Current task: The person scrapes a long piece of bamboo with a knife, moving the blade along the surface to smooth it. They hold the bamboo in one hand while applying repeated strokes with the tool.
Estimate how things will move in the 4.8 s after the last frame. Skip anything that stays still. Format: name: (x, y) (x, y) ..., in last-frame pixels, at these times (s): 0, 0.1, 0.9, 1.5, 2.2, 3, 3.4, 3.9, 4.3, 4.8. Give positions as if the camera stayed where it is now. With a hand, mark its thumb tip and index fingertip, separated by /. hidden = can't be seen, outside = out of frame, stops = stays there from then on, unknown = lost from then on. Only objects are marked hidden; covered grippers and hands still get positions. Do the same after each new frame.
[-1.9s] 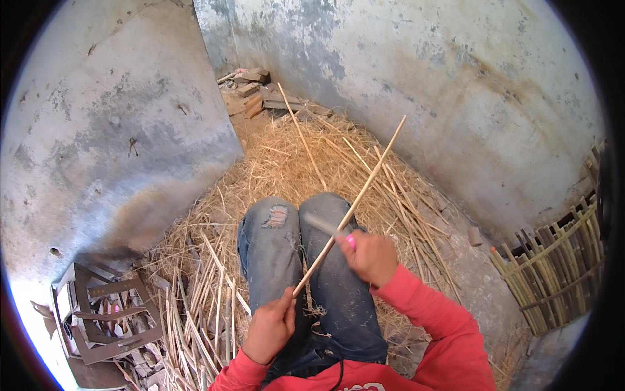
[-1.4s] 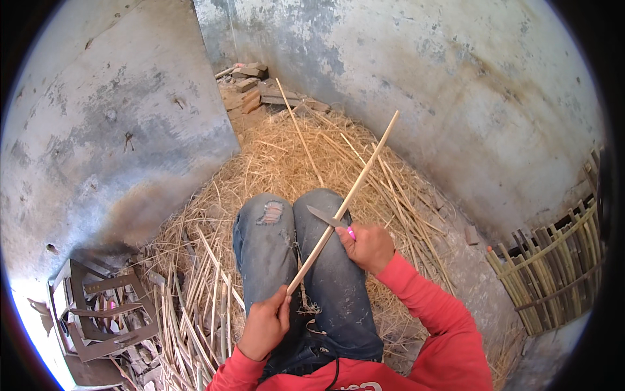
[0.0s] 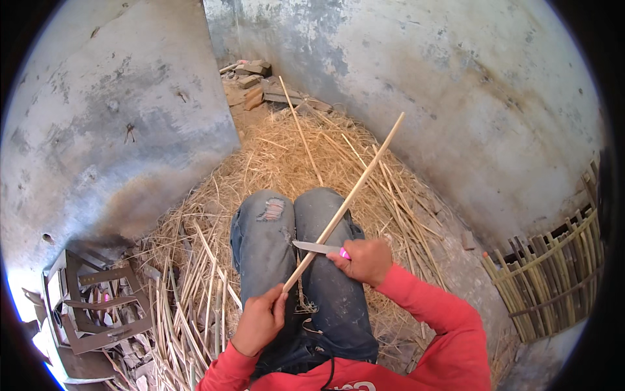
knife with pink handle: (332, 250) (329, 255) (334, 248) (365, 190) (390, 164) (335, 232) (381, 167) (372, 191) (383, 181) (344, 218)
left hand: (284, 297)/(284, 290) (285, 297)/(284, 289) (285, 298)/(285, 290) (286, 299)/(286, 293) (284, 301)/(285, 291) (299, 290)/(300, 273) (300, 291)/(302, 273) (300, 293)/(301, 277) (296, 298)/(296, 281) (289, 304)/(289, 288)
right hand: (327, 257)/(351, 254) (326, 261)/(350, 258) (338, 241)/(357, 243) (356, 201)/(372, 210) (389, 162)/(397, 178) (332, 236)/(354, 237) (377, 171)/(389, 184) (360, 211)/(371, 218) (380, 187)/(381, 200) (352, 211)/(365, 216)

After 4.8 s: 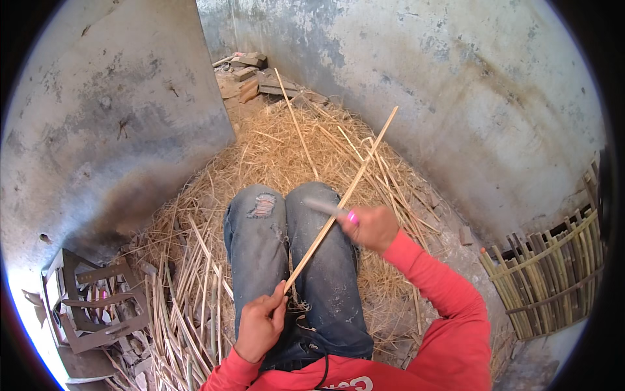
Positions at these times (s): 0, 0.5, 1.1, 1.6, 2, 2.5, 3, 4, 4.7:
long thin bamboo strip: (341, 205) (343, 206) (342, 205) (330, 208) (327, 182) (265, 144) (247, 125) (253, 147) (296, 147)
knife with pink handle: (341, 213) (371, 165) (375, 167) (342, 207) (390, 120) (298, 67) (347, 67) (298, 98) (408, 59)
left hand: (283, 301)/(283, 285) (286, 302)/(285, 287) (282, 301)/(281, 290) (279, 302)/(283, 293) (269, 302)/(266, 286) (261, 160)/(274, 157) (241, 127)/(248, 147) (246, 147)/(243, 166) (247, 181)/(264, 201)
right hand: (348, 206)/(362, 212) (366, 173)/(376, 190) (362, 180)/(378, 192) (360, 188)/(370, 185) (367, 122)/(380, 141) (287, 94)/(302, 97) (334, 79)/(351, 83) (296, 95)/(311, 112) (393, 55)/(392, 66)

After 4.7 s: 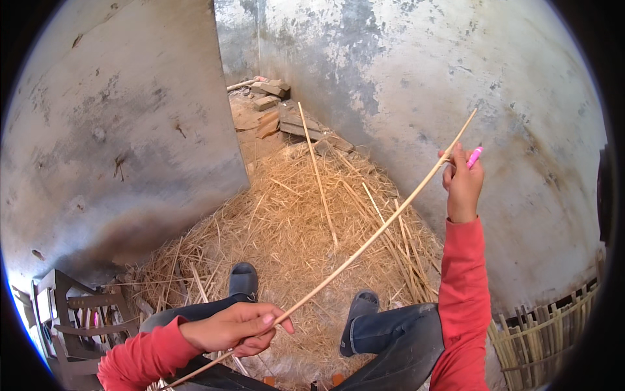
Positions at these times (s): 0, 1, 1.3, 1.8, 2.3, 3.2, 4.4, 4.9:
long thin bamboo strip: (335, 274) (326, 263) (326, 265) (318, 257) (309, 256) (310, 254) (306, 247) (308, 240)
knife with pink handle: (477, 152) (394, 189) (366, 212) (395, 188) (374, 185) (346, 218) (345, 217) (363, 188)
left hand: (272, 315)/(291, 333) (273, 303)/(294, 300) (274, 306)/(293, 304) (261, 304)/(283, 301) (263, 307)/(279, 295) (271, 313)/(278, 304) (257, 303)/(274, 303) (260, 300)/(277, 297)
right hand: (460, 143)/(455, 157) (392, 201)/(388, 182) (377, 221)/(372, 198) (401, 199)/(399, 176) (377, 202)/(371, 181) (357, 229)/(349, 211) (354, 223)/(348, 199) (359, 210)/(355, 187)

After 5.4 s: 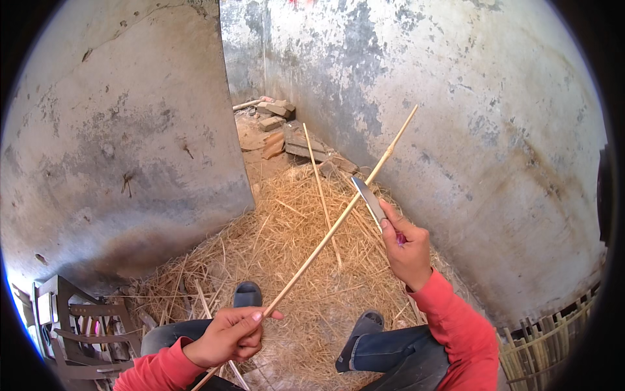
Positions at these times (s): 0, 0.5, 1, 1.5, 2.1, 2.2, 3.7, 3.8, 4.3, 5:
long thin bamboo strip: (310, 260) (312, 256) (350, 271) (340, 261) (343, 273) (343, 272) (332, 263) (329, 266) (326, 276) (316, 262)
knife with pink handle: (380, 215) (378, 229) (394, 229) (376, 222) (398, 221) (396, 221) (329, 276) (317, 295) (318, 288) (328, 269)
left hand: (256, 313)/(279, 317) (258, 314)/(282, 319) (282, 331)/(302, 339) (307, 318)/(323, 303) (297, 332)/(309, 307) (297, 333)/(308, 308) (296, 322)/(308, 305) (295, 320)/(309, 306) (289, 327)/(305, 314) (286, 326)/(294, 308)
right hand: (379, 227)/(377, 205) (362, 246)/(362, 235) (379, 233)/(375, 241) (379, 239)/(367, 232) (401, 233)/(401, 201) (399, 235)/(399, 203) (347, 292)/(336, 269) (336, 305)/(321, 284) (338, 295)/(319, 278) (347, 283)/(324, 269)

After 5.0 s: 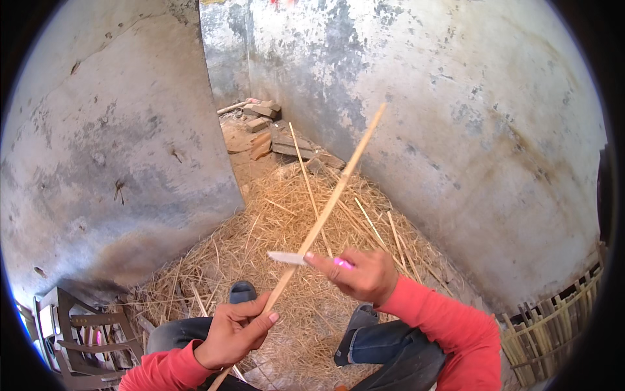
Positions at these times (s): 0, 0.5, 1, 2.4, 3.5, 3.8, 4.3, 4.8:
long thin bamboo strip: (302, 253) (287, 251) (297, 257) (289, 242) (317, 252) (355, 260) (341, 371) outside
knife with pink handle: (313, 260) (316, 268) (309, 266) (442, 171) (385, 179) (470, 165) (497, 279) (509, 309)
left hand: (276, 318)/(284, 299) (271, 306)/(280, 292) (278, 314)/(283, 298) (257, 303)/(270, 287) (279, 312)/(291, 293) (284, 343)/(296, 309) outside outside
right hand: (334, 273)/(309, 260) (307, 282)/(324, 272) (302, 276)/(331, 275) (421, 177)/(424, 201) (347, 193)/(373, 211) (436, 153)/(451, 176) (479, 280)/(479, 290) (510, 320)/(510, 301)

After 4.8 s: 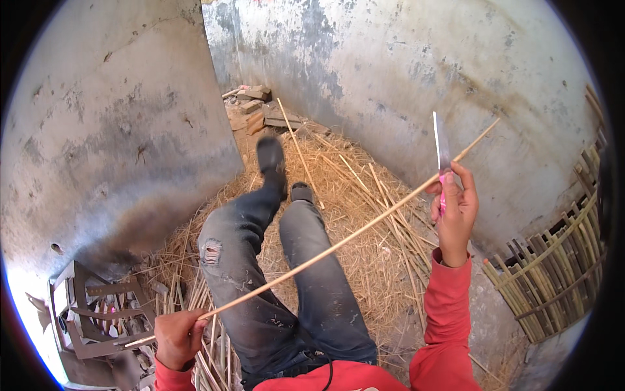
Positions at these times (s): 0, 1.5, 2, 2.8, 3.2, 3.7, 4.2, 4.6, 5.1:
long thin bamboo strip: (322, 254) (294, 233) (292, 234) (300, 229) (301, 222) (311, 209) (298, 223) (308, 218) (279, 203)
knife with pink handle: (444, 169) (310, 217) (308, 211) (346, 201) (317, 209) (283, 256) (344, 172) (277, 280) (373, 184)
left hand: (207, 320)/(203, 316) (218, 292)/(215, 288) (233, 291)/(228, 285) (233, 297)/(233, 296) (253, 289)/(250, 294) (248, 294)/(244, 298) (217, 316)/(216, 319) (221, 317)/(223, 321) (220, 303)/(226, 312)
right hand: (448, 177)/(445, 166) (332, 215)/(329, 191) (327, 222)/(321, 202) (342, 211)/(342, 195) (319, 232)/(310, 212) (309, 249)/(298, 234) (338, 189)/(337, 184) (293, 284)/(277, 271) (365, 190)/(363, 170)

